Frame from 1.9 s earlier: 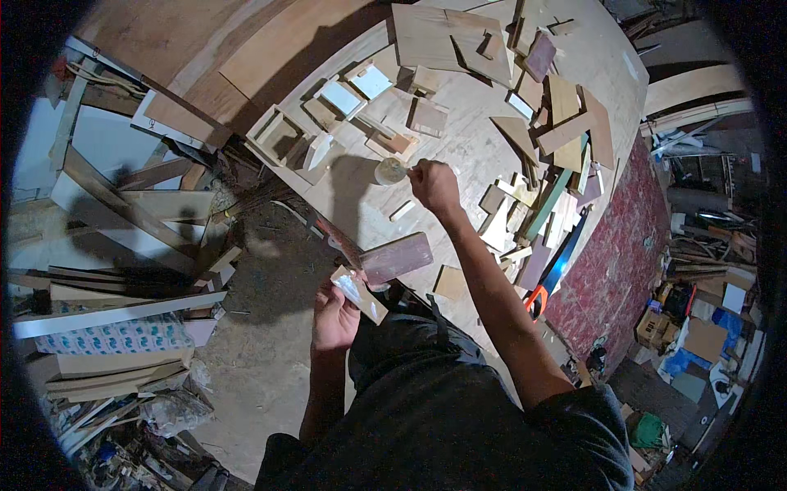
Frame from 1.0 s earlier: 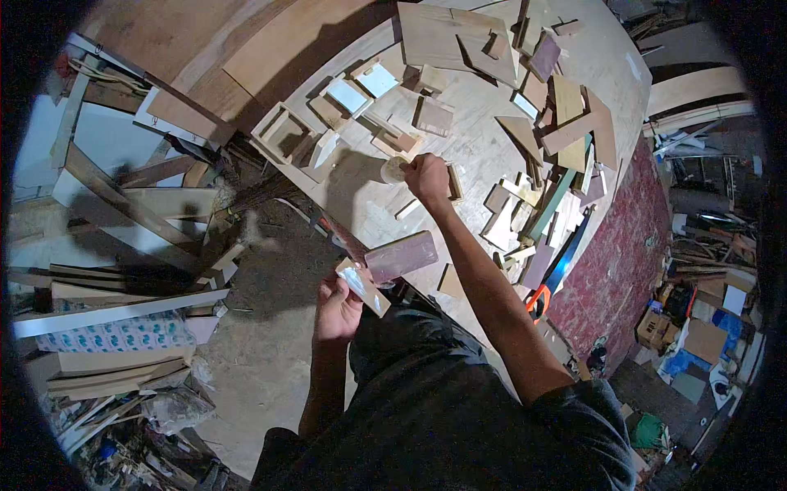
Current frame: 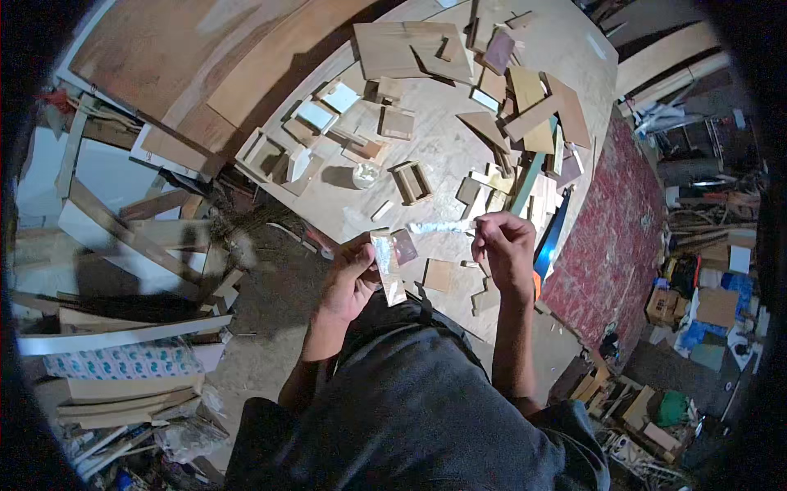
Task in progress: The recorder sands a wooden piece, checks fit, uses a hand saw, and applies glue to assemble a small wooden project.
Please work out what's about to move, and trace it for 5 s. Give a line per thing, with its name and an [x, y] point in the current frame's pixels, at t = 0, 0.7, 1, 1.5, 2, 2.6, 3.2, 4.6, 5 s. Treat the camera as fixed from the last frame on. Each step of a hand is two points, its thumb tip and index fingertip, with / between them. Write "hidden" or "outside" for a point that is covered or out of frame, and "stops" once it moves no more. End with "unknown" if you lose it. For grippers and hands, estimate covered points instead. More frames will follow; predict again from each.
small glue-coated wooden piece: [389, 266] [453, 303] [457, 307] [469, 322] [479, 326] [484, 314] stops
thin glue applicator stick: [443, 227] [486, 294] [495, 317] [503, 333] [507, 335] [519, 321] [514, 329] [512, 330] [506, 328]
left hand: [366, 247]/[382, 237] [434, 286]/[446, 262] [439, 287]/[452, 271] [449, 301]/[466, 292] [463, 318]/[473, 289] [467, 300]/[478, 276] [459, 290]/[475, 277] [463, 292]/[481, 279] [467, 296]/[482, 276]
right hand: [486, 222]/[478, 226] [524, 291]/[526, 307] [540, 313]/[537, 320] [541, 331]/[541, 330] [545, 326]/[544, 333] [556, 316]/[554, 330] [552, 325]/[549, 327] [544, 328]/[544, 323] [544, 323]/[539, 324]

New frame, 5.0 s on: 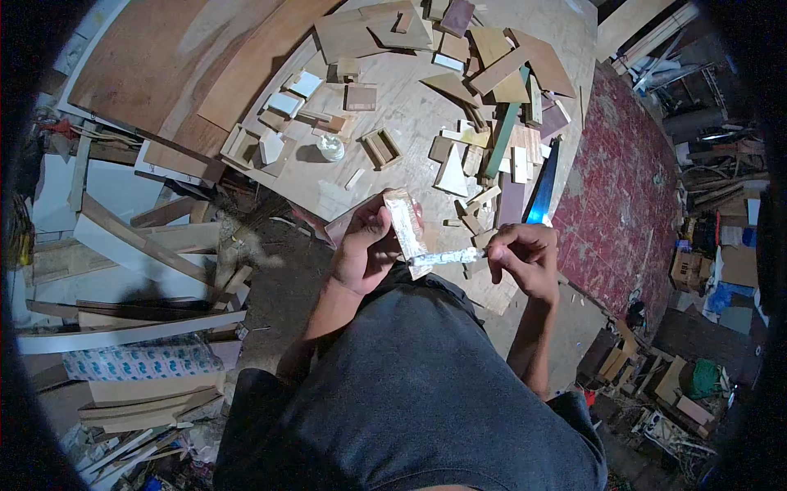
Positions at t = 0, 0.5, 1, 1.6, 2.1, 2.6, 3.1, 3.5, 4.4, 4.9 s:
small glue-coated wooden piece: [407, 233] [416, 238] [415, 240] [410, 237] [406, 232] [408, 231] [396, 217] [399, 213] [405, 223] [393, 222]
thin glue applicator stick: [449, 257] [453, 245] [447, 231] [446, 254] [443, 248] [462, 255] [460, 231] [454, 236] [453, 234] [454, 241]
left hand: [380, 213]/[403, 197] [385, 217]/[406, 203] [391, 221]/[407, 199] [384, 221]/[410, 205] [380, 213]/[408, 200] [378, 212]/[411, 203] [359, 205]/[385, 189] [365, 198]/[391, 185] [372, 194]/[403, 196] [363, 218]/[385, 192]
right hand: [494, 246]/[492, 251] [489, 240]/[487, 249] [491, 228]/[490, 238] [484, 242]/[486, 251] [484, 235]/[484, 248] [497, 241]/[497, 257] [498, 236]/[497, 241] [497, 243]/[502, 235] stops

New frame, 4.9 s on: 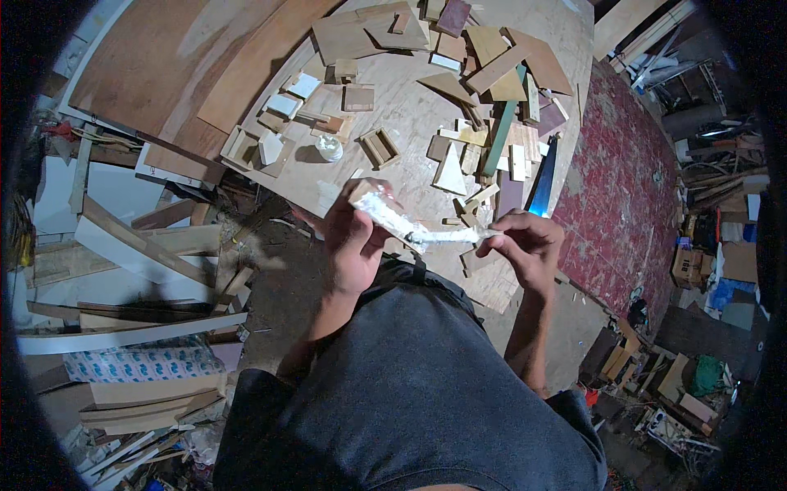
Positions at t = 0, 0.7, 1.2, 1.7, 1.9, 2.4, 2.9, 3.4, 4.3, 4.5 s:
small glue-coated wooden piece: [389, 216] [379, 224] [377, 228] [379, 239] [376, 233] [378, 232] [374, 230] stops
thin glue applicator stick: [450, 236] [446, 222] [438, 225] [430, 223] [439, 213] [425, 225] [418, 230] [417, 231] [422, 214] [414, 221]
left hand: [359, 212]/[381, 187] [359, 241]/[356, 199] [365, 249]/[348, 209] [386, 264]/[344, 227] [385, 260]/[342, 227] [392, 257]/[345, 224] [389, 251]/[344, 221] stops
right hand: [491, 241]/[493, 229] [488, 236]/[483, 237] [483, 239]/[476, 245] [469, 246]/[460, 252] [477, 247]/[466, 252] [466, 253]/[459, 259] [465, 255]/[456, 263] [465, 258]/[455, 264] [457, 245]/[450, 254] [459, 252]/[452, 261]

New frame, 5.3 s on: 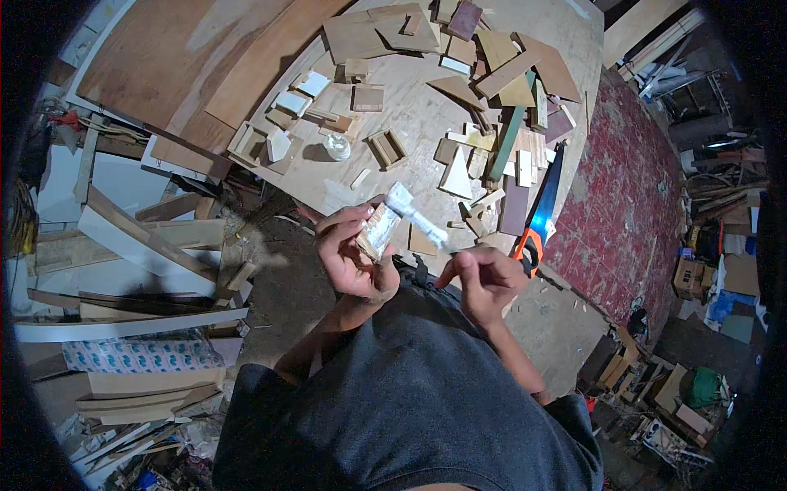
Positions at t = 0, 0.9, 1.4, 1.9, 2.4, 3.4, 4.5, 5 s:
small glue-coated wooden piece: [382, 223] [381, 218] [421, 240] [422, 253] [419, 258] [418, 259] [416, 252] [417, 251]
thin glue applicator stick: [421, 222] [441, 208] [453, 231] [457, 230] [464, 220] [462, 232] [451, 233] [455, 232]
left hand: [398, 245]/[353, 217] [387, 238]/[350, 207] [401, 214]/[415, 214] [402, 226]/[425, 234] [402, 227]/[430, 231] [402, 224]/[433, 233] [400, 229]/[420, 234] [399, 228]/[418, 232]
right hand: [466, 247]/[460, 255] [476, 238]/[467, 248] [493, 238]/[497, 225] [498, 234]/[503, 221] [502, 230]/[508, 220] [502, 248]/[512, 245] [489, 250]/[493, 241] [496, 242]/[498, 234]

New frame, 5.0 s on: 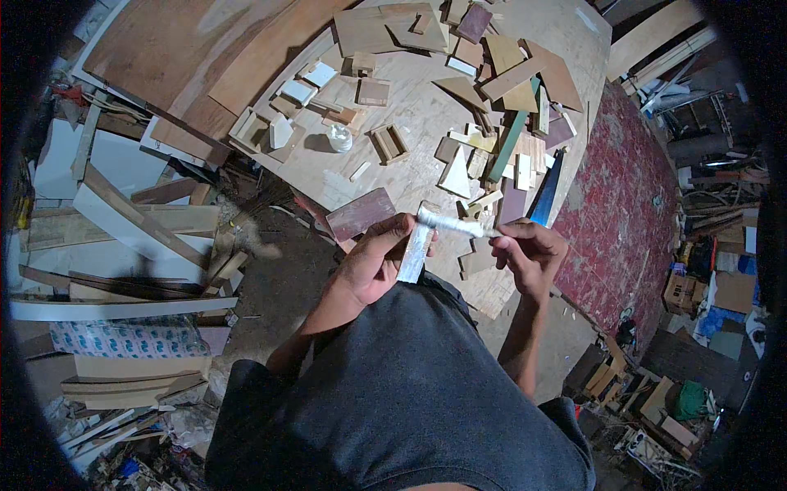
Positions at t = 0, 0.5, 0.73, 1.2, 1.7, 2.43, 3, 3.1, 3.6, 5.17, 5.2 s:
small glue-coated wooden piece: [418, 242] [418, 239] [420, 239] [418, 239] [420, 237] [418, 233] [414, 232] [414, 232] [384, 227] [299, 202] [297, 204]
thin glue applicator stick: [456, 225] [447, 241] [458, 233] [450, 234] [451, 230] [457, 242] [450, 247] [456, 245] [448, 229] [352, 135] [351, 136]
left hand: [401, 217]/[420, 223] [402, 217]/[418, 220] [402, 220]/[417, 221] [401, 214]/[420, 218] [403, 212]/[424, 218] [392, 212]/[412, 210] [391, 213]/[409, 207] [394, 212]/[409, 209] [360, 210]/[380, 206] [276, 198]/[293, 188] [275, 199]/[293, 189]
right hand: [496, 237]/[499, 229] [488, 246]/[490, 241] [500, 238]/[499, 234] [494, 236]/[493, 243] [494, 229]/[492, 241] [498, 234]/[494, 250] [490, 241]/[489, 255] [493, 238]/[491, 253] [485, 226]/[482, 238] [360, 130]/[365, 135] [360, 129]/[365, 135]

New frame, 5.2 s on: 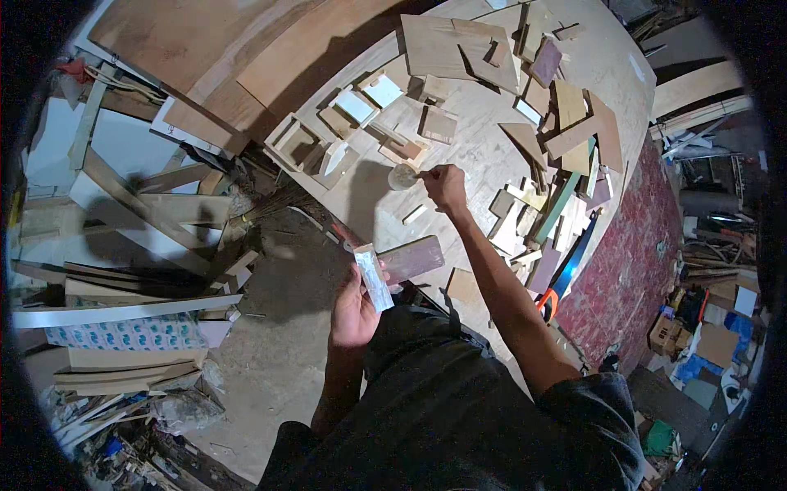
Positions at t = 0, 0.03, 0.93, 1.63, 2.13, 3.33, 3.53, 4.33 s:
small glue-coated wooden piece: [374, 277] [372, 279] [421, 304] [455, 331] [466, 333] [472, 326] [471, 321] [472, 329]
thin glue applicator stick: [413, 176] [412, 176] [482, 271] [508, 302] [507, 302] [515, 302] [527, 308] [511, 304]
left hand: [346, 269]/[367, 258] [345, 269]/[366, 259] [402, 288]/[414, 281] [442, 316]/[456, 304] [457, 314]/[468, 310] [464, 304]/[478, 301] [463, 304]/[477, 291] [465, 307]/[478, 304]
right hand: [423, 173]/[427, 178] [424, 172]/[427, 178] [524, 267]/[516, 284] [553, 300]/[541, 317] [549, 300]/[542, 320] [559, 297]/[554, 322] [569, 303]/[561, 325] [553, 305]/[547, 327]

